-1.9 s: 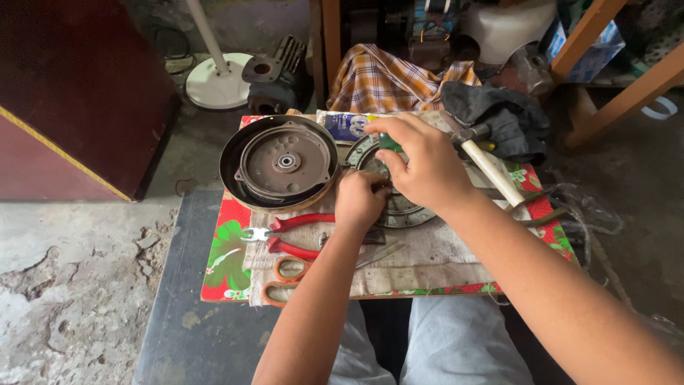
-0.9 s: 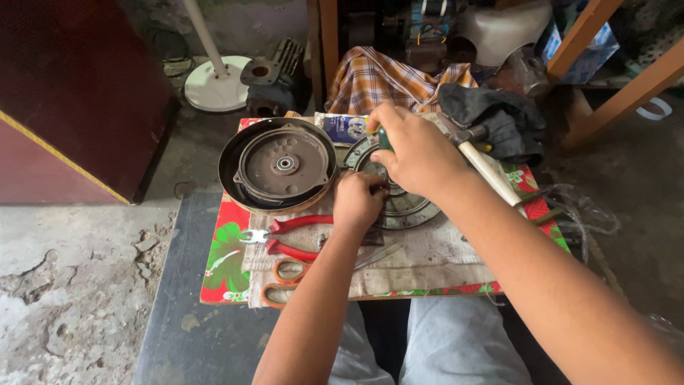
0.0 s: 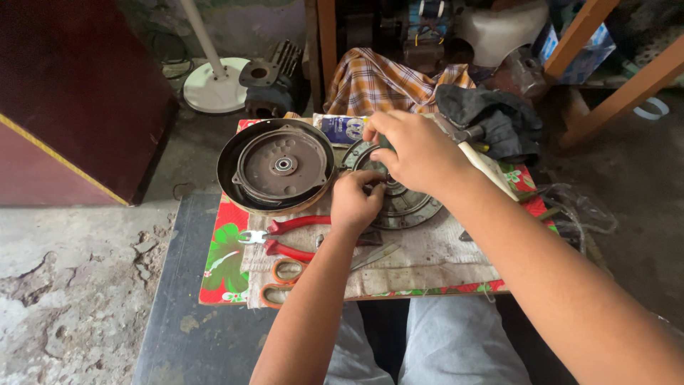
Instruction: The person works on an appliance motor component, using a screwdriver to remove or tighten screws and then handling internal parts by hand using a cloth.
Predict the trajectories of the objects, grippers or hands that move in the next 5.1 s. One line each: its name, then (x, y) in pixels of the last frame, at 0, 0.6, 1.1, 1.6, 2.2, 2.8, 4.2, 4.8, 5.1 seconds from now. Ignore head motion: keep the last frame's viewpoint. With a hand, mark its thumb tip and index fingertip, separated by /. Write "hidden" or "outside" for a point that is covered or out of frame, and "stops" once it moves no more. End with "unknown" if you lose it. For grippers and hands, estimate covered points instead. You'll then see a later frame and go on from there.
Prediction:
green-handled screwdriver: (385, 145) (387, 146) (391, 141) (389, 139) (384, 147) (385, 151) (389, 153) (396, 156) (391, 152)
right hand: (372, 157)/(371, 138) (377, 156)/(377, 132) (378, 151)/(379, 122) (375, 151)/(377, 118) (387, 159)/(378, 138) (375, 171)/(373, 143) (379, 179)/(383, 143) (379, 168)/(392, 150) (380, 167)/(381, 151)

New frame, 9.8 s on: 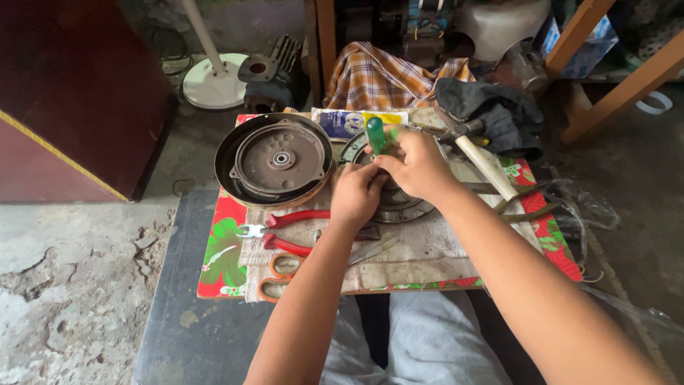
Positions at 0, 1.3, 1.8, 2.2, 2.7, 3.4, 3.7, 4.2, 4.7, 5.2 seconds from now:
green-handled screwdriver: (376, 143) (370, 137) (378, 139) (373, 129) (374, 121) (380, 122) (382, 123) (393, 120) (401, 145) (454, 124)
left hand: (384, 177)/(383, 172) (381, 177)/(382, 173) (383, 178)/(382, 172) (384, 178)/(387, 174) (378, 180)/(379, 173) (385, 175)/(382, 176) (378, 181)/(379, 179) (382, 180)/(381, 178) (387, 180)/(387, 167) (390, 194)/(385, 164)
right hand: (375, 160)/(372, 144) (369, 153)/(363, 123) (367, 151)/(370, 124) (361, 145)/(360, 131) (359, 97)/(359, 135) (355, 113)/(375, 139) (365, 99)/(367, 134) (384, 91)/(372, 118) (378, 165)/(383, 159) (418, 144)/(439, 114)

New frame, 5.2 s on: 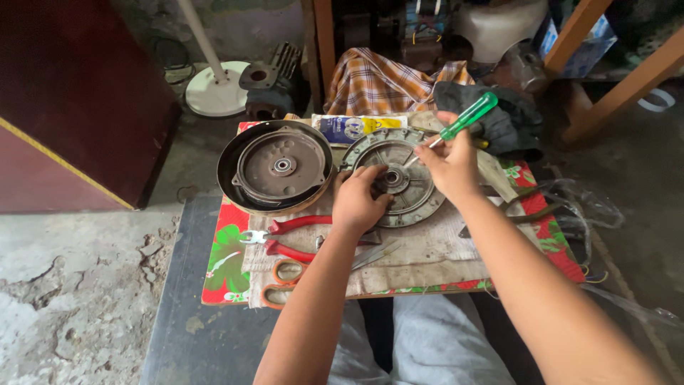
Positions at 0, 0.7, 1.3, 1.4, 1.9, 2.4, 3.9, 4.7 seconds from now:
green-handled screwdriver: (453, 128) (443, 132) (435, 128) (430, 130) (435, 129) (415, 134) (410, 131) (415, 127)
left hand: (391, 199)/(385, 169) (393, 196)/(385, 171) (393, 197)/(385, 170) (393, 197)/(384, 171) (394, 197)/(385, 171) (395, 198)/(384, 172) (404, 175)/(411, 161) (401, 179)/(406, 173)
right hand: (418, 149)/(439, 118) (419, 158)/(424, 121) (414, 152)/(413, 117) (412, 155)/(409, 121) (414, 156)/(415, 120) (402, 160)/(400, 138) (400, 131)/(400, 116) (404, 127)/(404, 109)

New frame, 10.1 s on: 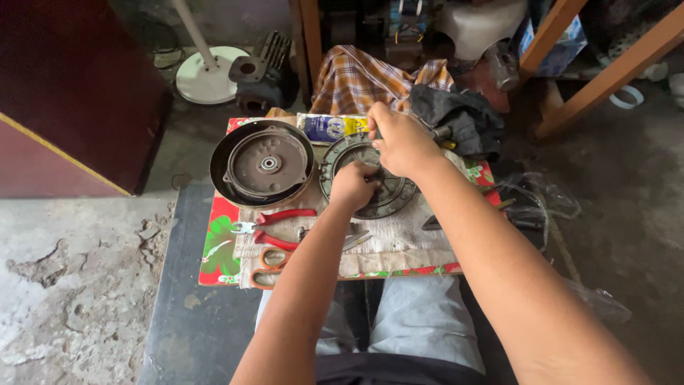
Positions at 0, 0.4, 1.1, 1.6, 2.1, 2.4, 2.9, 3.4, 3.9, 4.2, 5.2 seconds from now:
green-handled screwdriver: (378, 136) (379, 140) (372, 149) (373, 148) (372, 137) (372, 143) (373, 171) (370, 147) (374, 145) (378, 141) (372, 146)
left hand: (379, 186)/(378, 171) (380, 183)/(379, 177) (377, 188)/(374, 178) (375, 187)/(373, 178) (378, 196)/(373, 176) (379, 197)/(363, 166) stops
right hand: (375, 143)/(375, 125) (368, 148)/(375, 127) (368, 159)/(365, 141) (363, 156)/(361, 140) (360, 151)/(371, 126) (363, 154)/(364, 145) (358, 148)/(368, 134) (354, 151)/(359, 126) (365, 149)/(364, 129) (363, 146)/(379, 127) (360, 153)/(362, 128)

